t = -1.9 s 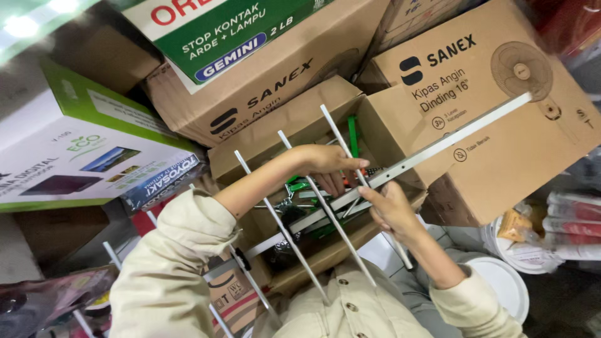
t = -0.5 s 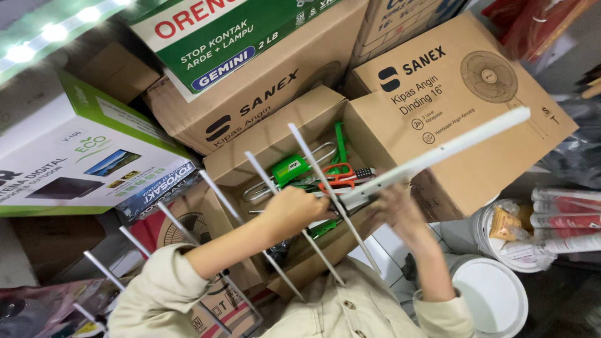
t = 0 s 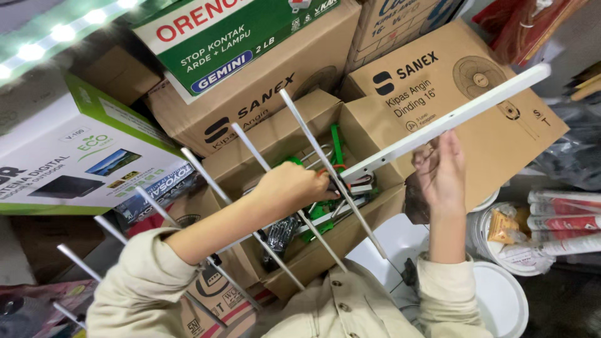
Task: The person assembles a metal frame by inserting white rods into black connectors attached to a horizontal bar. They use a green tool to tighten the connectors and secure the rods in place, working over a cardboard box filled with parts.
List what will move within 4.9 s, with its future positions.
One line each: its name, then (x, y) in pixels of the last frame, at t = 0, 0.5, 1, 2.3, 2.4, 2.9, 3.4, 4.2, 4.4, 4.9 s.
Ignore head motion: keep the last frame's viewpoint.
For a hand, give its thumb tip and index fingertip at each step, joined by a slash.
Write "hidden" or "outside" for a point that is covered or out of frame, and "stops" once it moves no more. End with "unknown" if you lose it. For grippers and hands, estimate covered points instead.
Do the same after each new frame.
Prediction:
metal antenna frame with rods: (289, 201) (299, 202) (263, 227) (241, 244) (243, 244) (244, 234) (238, 231) (240, 234) (241, 233) (244, 237)
green plastic cross bracket: (319, 218) (319, 218) (319, 218) (319, 218) (319, 218) (319, 218) (319, 218) (315, 229) (315, 222) (401, 199)
orange-handled scissors: (331, 175) (331, 175) (331, 175) (331, 175) (331, 175) (331, 175) (330, 159) stops
long green plastic strip: (336, 145) (336, 145) (336, 145) (336, 145) (336, 145) (336, 141) (325, 155) (302, 182) stops
left hand: (334, 200)/(317, 182) (345, 182)/(332, 180) (294, 209)/(270, 204) (322, 203)/(318, 190) (319, 203)/(315, 188) (319, 195)/(319, 181) (308, 187)/(309, 189) (312, 187)/(318, 190) (315, 190)/(328, 184) (324, 191)/(329, 199)
right hand: (448, 129)/(436, 123) (447, 115)/(435, 120) (370, 155)/(365, 153) (355, 173)/(353, 160) (353, 169)/(351, 160) (325, 171)/(318, 158) (335, 195)/(327, 185) (307, 208)/(304, 206) (312, 209)/(307, 208) (451, 222)/(411, 200)

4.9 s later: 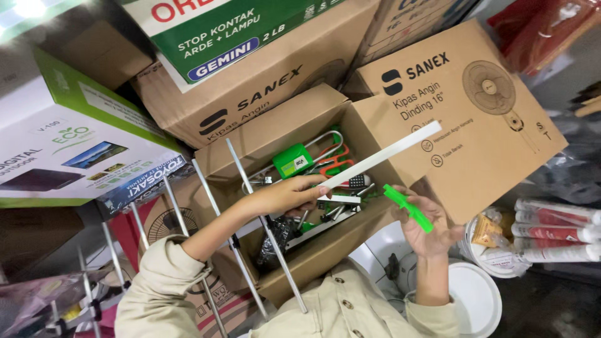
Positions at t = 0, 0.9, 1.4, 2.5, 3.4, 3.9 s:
metal antenna frame with rods: (239, 235) (237, 233) (238, 243) (245, 245) (242, 235) (239, 245)
green plastic cross bracket: (408, 207) (378, 186) (368, 196) (379, 208) (369, 174) (361, 187)
left hand: (326, 191)/(330, 199) (333, 199)/(339, 203) (334, 203)/(329, 222) (339, 212)/(338, 224) (356, 198)/(355, 187) (360, 200)/(355, 202)
right hand: (454, 234)/(415, 207) (380, 195)/(415, 172) (368, 194)/(379, 167) (389, 204)/(388, 177) (379, 172)/(383, 157) (384, 179)/(389, 159)

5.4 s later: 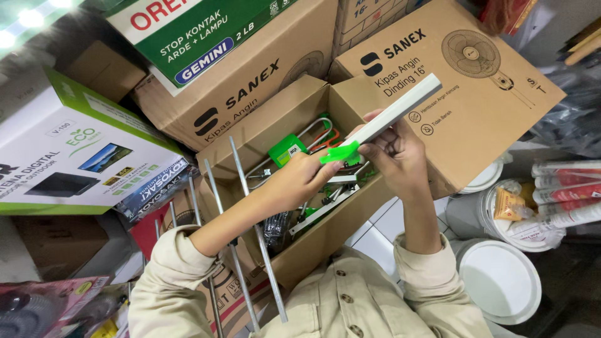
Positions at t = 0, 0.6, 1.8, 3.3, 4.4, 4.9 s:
green plastic cross bracket: (341, 153) (344, 146) (370, 168) (380, 205) (367, 197) (370, 199)
green box with metal loop: (287, 151) (287, 151) (287, 151) (287, 151) (297, 160) (290, 171)
orange-handled scissors: (324, 147) (324, 147) (324, 147) (324, 147) (331, 169) (330, 172)
left hand: (341, 166)/(344, 162) (341, 158)/(338, 167) (355, 170)/(358, 182) (354, 213)/(345, 206) (344, 201)/(334, 205) (347, 205)/(335, 206)
right hand: (363, 146)/(372, 116) (362, 139)/(368, 116) (443, 106)/(436, 136) (441, 191)/(436, 176) (339, 139)/(332, 132) (330, 157)/(324, 158)

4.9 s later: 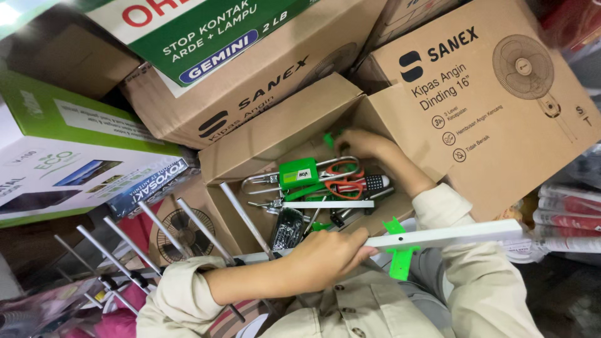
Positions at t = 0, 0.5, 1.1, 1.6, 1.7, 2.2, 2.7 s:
green plastic cross bracket: (400, 250) (408, 257) (389, 235) (388, 239) (388, 241) (388, 243) (391, 247)
green plastic cross bracket: (320, 226) (320, 226) hidden hidden hidden hidden (364, 161)
green box with metal loop: (299, 173) (297, 175) (296, 155) (302, 158) stops
orange-handled scissors: (344, 180) (337, 184) (342, 173) (349, 161) stops
short white metal bar with clamp: (327, 204) (327, 204) (327, 204) (313, 207) (314, 209) (316, 211) (330, 214)
left hand: (373, 254)/(356, 246) (381, 262)/(361, 252) (362, 238)/(352, 235) (359, 243)/(351, 239) (359, 244)/(351, 240) (360, 245)/(351, 242) (365, 250)/(353, 247)
right hand: (342, 155)/(335, 154) (343, 186)/(323, 161) (337, 179)/(328, 164) (335, 233)/(322, 223) (339, 237)/(324, 225) (340, 240)/(326, 228) (384, 165)/(376, 160)

